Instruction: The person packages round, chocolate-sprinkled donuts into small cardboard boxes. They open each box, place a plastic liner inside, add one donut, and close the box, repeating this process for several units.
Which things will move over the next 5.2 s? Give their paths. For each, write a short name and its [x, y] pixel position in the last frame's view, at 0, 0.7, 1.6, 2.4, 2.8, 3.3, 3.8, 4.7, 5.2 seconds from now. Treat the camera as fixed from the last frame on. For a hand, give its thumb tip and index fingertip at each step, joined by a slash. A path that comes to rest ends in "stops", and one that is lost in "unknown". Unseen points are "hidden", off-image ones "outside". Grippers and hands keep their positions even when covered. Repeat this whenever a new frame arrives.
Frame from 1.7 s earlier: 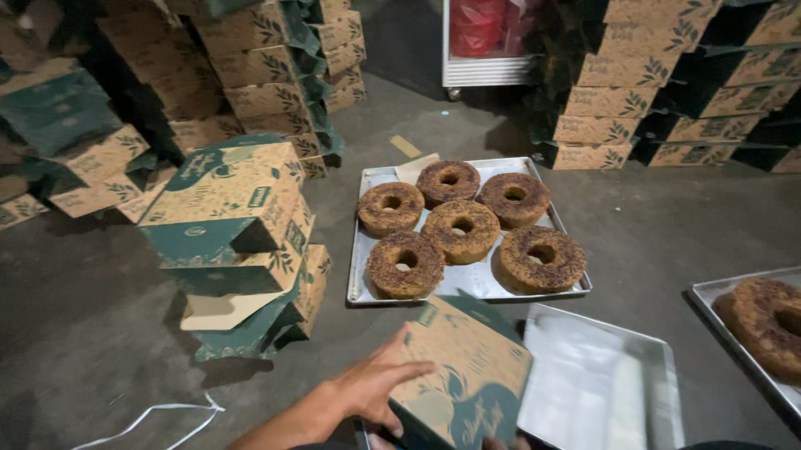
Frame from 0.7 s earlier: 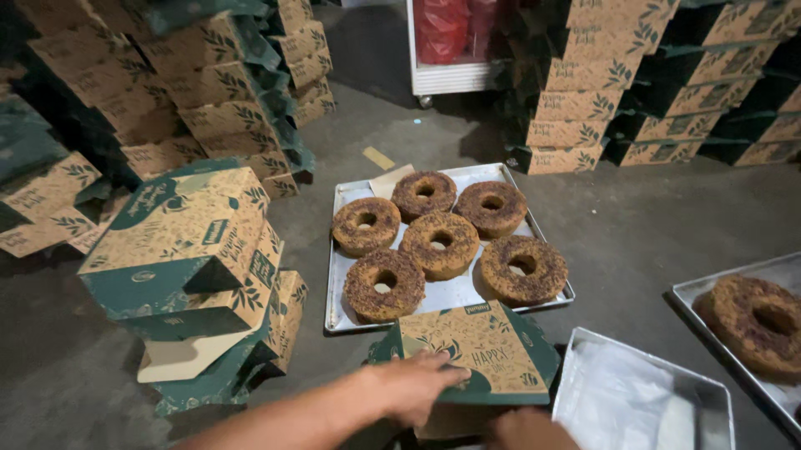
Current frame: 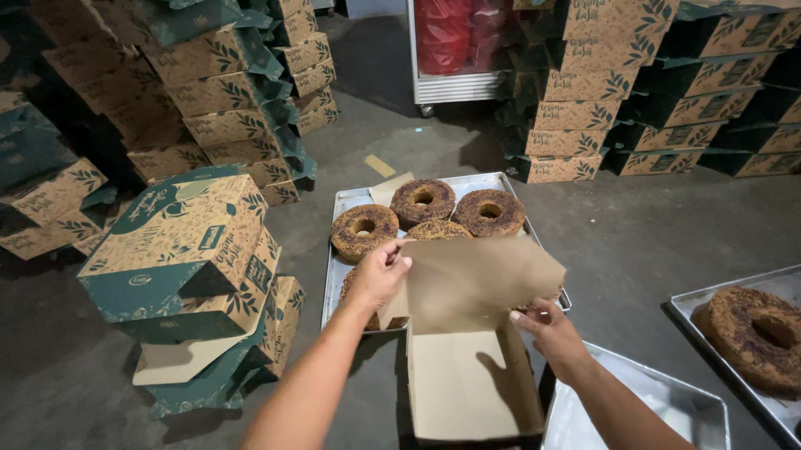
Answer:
green and brown cardboard box: [471, 350] [468, 347] [462, 378] [428, 390] [468, 398] [454, 415] [454, 415] [463, 395] [467, 386]
clear plastic liner: hidden hidden hidden [602, 414] [616, 398] [521, 345] [488, 403] [443, 424] [440, 418]
left hand: [412, 260]/[417, 243] [425, 319]/[384, 304] [421, 306]/[418, 297] [377, 358]/[378, 348] [426, 378]/[428, 363] [467, 355]/[447, 335] [438, 395]/[439, 389] [371, 389]/[386, 378] [391, 386]/[398, 368]
right hand: [511, 314]/[527, 303] [525, 306]/[518, 313] [483, 323]/[471, 301] [567, 385]/[570, 376] [598, 346]/[595, 342] [522, 325]/[505, 319] [517, 331]/[491, 345] outside [464, 437]/[429, 384]

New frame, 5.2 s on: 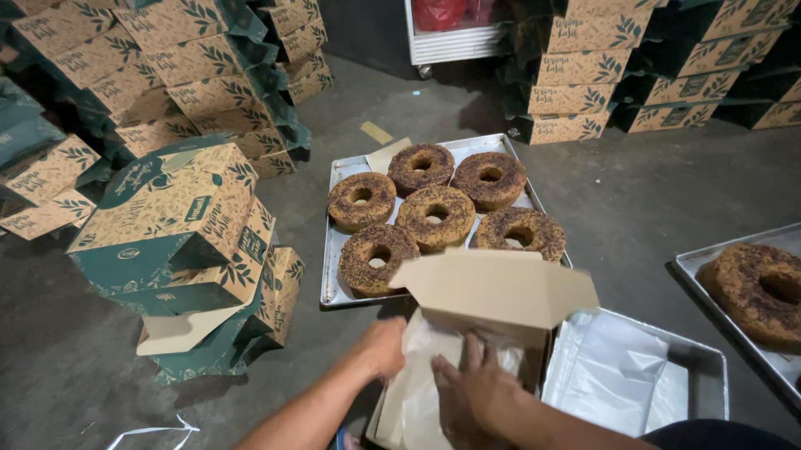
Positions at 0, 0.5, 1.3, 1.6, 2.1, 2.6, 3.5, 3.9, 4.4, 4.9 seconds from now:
green and brown cardboard box: [469, 350] [471, 345] [475, 341] [474, 342] [475, 330] [457, 330] [448, 314] [448, 314] [448, 314] [450, 334]
chocolate-sprinkled donut: [518, 235] [518, 235] [518, 235] [518, 235] [518, 235] [518, 235] [527, 210] [546, 196] [556, 205] [446, 377]
clear plastic liner: [444, 381] [456, 383] [460, 386] [468, 387] stops
left hand: [394, 352]/[401, 335] [414, 377]/[401, 353] [447, 398]/[450, 372] [399, 294]/[389, 287] [405, 299]/[408, 297] [373, 308]/[374, 304] [514, 227]/[490, 206] [528, 218]/[523, 226] [474, 211]/[491, 217] [381, 292]/[355, 285]
right hand: [467, 399]/[432, 350] [470, 413]/[448, 367] [487, 391]/[466, 353] [477, 333]/[489, 325] [531, 260]/[537, 254] [548, 224]/[536, 240] [516, 221]/[519, 192] [543, 183]/[539, 180] [569, 195]/[550, 185] [463, 412]/[435, 355]

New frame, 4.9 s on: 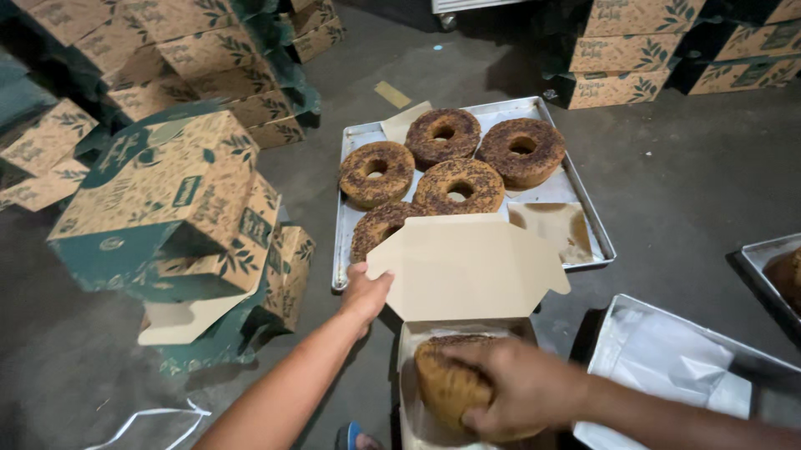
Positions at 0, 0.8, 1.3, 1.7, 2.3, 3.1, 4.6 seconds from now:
green and brown cardboard box: [466, 323] [475, 362] [460, 370] [442, 353] [441, 350] [444, 349] [476, 344]
chocolate-sprinkled donut: [461, 381] [480, 391] hidden hidden hidden hidden hidden
left hand: [391, 273]/[364, 263] [370, 346]/[389, 316] [423, 343]/[392, 321] [390, 329]/[384, 318] [389, 326]/[390, 322] [392, 323]/[395, 322] [429, 335]/[425, 341]
right hand: [478, 421]/[449, 352] [634, 307]/[631, 304] [513, 341]/[501, 321] [513, 383]/[505, 318] [519, 388]/[507, 336] [533, 376]/[503, 335] [524, 345]/[528, 294]

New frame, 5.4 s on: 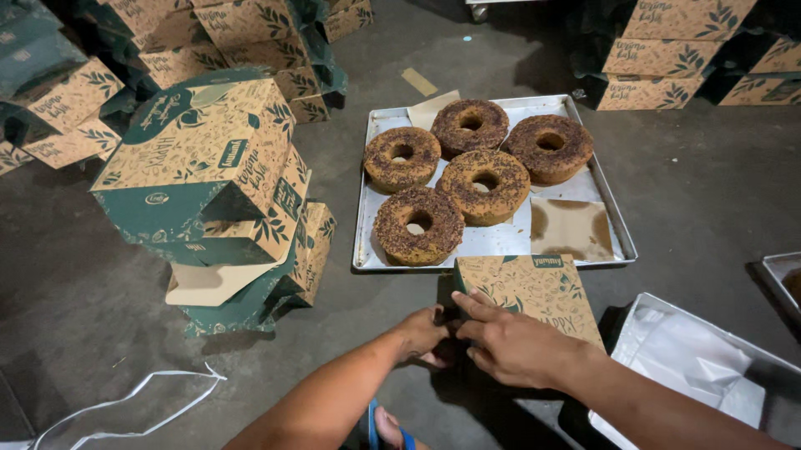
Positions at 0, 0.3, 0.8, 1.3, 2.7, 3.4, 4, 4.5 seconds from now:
green and brown cardboard box: [528, 312] [528, 315] [529, 314] [530, 311] [541, 320] stops
left hand: [461, 324]/[462, 320] [449, 331]/[459, 317] [448, 324]/[457, 317] [448, 329]/[452, 312] [470, 309]/[457, 301] [452, 330]/[458, 292] [465, 321]/[453, 302] [462, 312]/[458, 306]
right hand: [475, 356]/[460, 335] [475, 362]/[459, 335] [472, 358]/[473, 341] [479, 353]/[480, 336] [467, 340]/[470, 309] [469, 351]/[474, 335] [463, 357]/[474, 329] [462, 350]/[468, 323]

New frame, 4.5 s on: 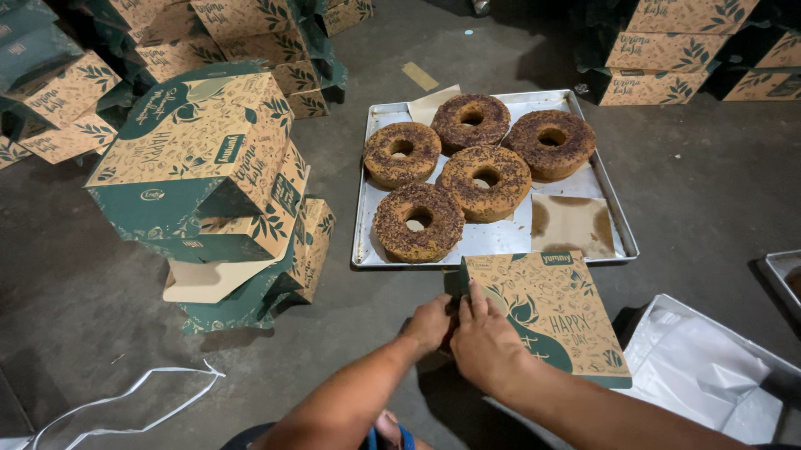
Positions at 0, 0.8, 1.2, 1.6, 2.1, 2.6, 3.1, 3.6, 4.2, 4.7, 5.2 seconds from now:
green and brown cardboard box: [542, 320] [538, 320] [539, 322] [529, 324] [518, 324] [431, 330] [307, 376] [175, 402] [167, 358] stops
green and brown cardboard box: [190, 148] [190, 148] [190, 148] [190, 148] [190, 148] [190, 148] [190, 148] [190, 148] [219, 133] [421, 241] [497, 346]
left hand: [461, 307]/[457, 301] [463, 305]/[459, 298] [453, 311]/[457, 302] [454, 288]/[456, 303] [467, 305]/[454, 309] [389, 286]/[397, 301] [222, 376]/[251, 380] [134, 404]/[149, 417] [158, 137]/[128, 143] [311, 176]/[302, 173] [447, 324]/[412, 264]
right hand: [461, 345]/[467, 318] [453, 355]/[461, 330] [458, 367]/[444, 329] [533, 313]/[544, 260] [564, 289]/[570, 297] [482, 310]/[476, 322] [328, 328]/[337, 332] [293, 343]/[290, 334] [259, 111]/[290, 114] [484, 222]/[475, 199] [527, 317]/[498, 288]

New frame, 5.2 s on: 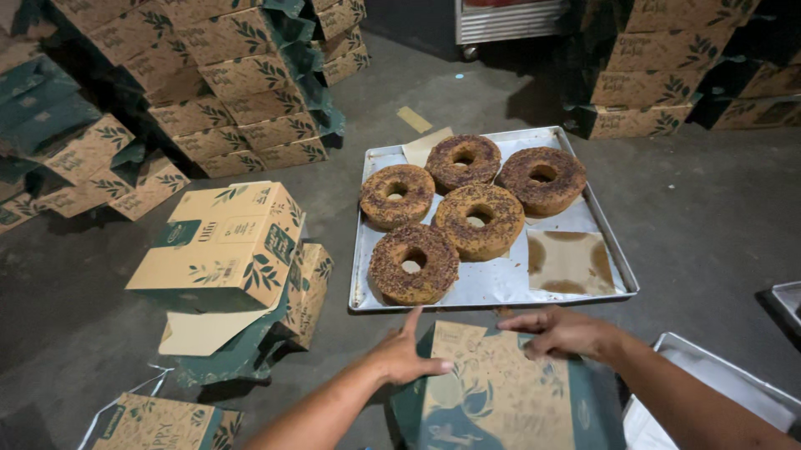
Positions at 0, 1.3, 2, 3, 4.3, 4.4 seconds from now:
green and brown cardboard box: [503, 390] [501, 362] [511, 372] [498, 357] [521, 350] [522, 348]
metal baking tray of donuts: [486, 222] [486, 222] [486, 222] [484, 204] [485, 188] [485, 188]
left hand: [450, 368]/[413, 305] [457, 364]/[460, 349] [401, 304]/[422, 334] [397, 326]/[406, 327] [449, 332]/[424, 293] [469, 340]/[450, 295]
right hand: [531, 359]/[501, 328] [581, 282]/[584, 242] [544, 354]/[498, 326] [551, 276]/[542, 262] [683, 381]/[694, 330] [672, 398]/[677, 334]

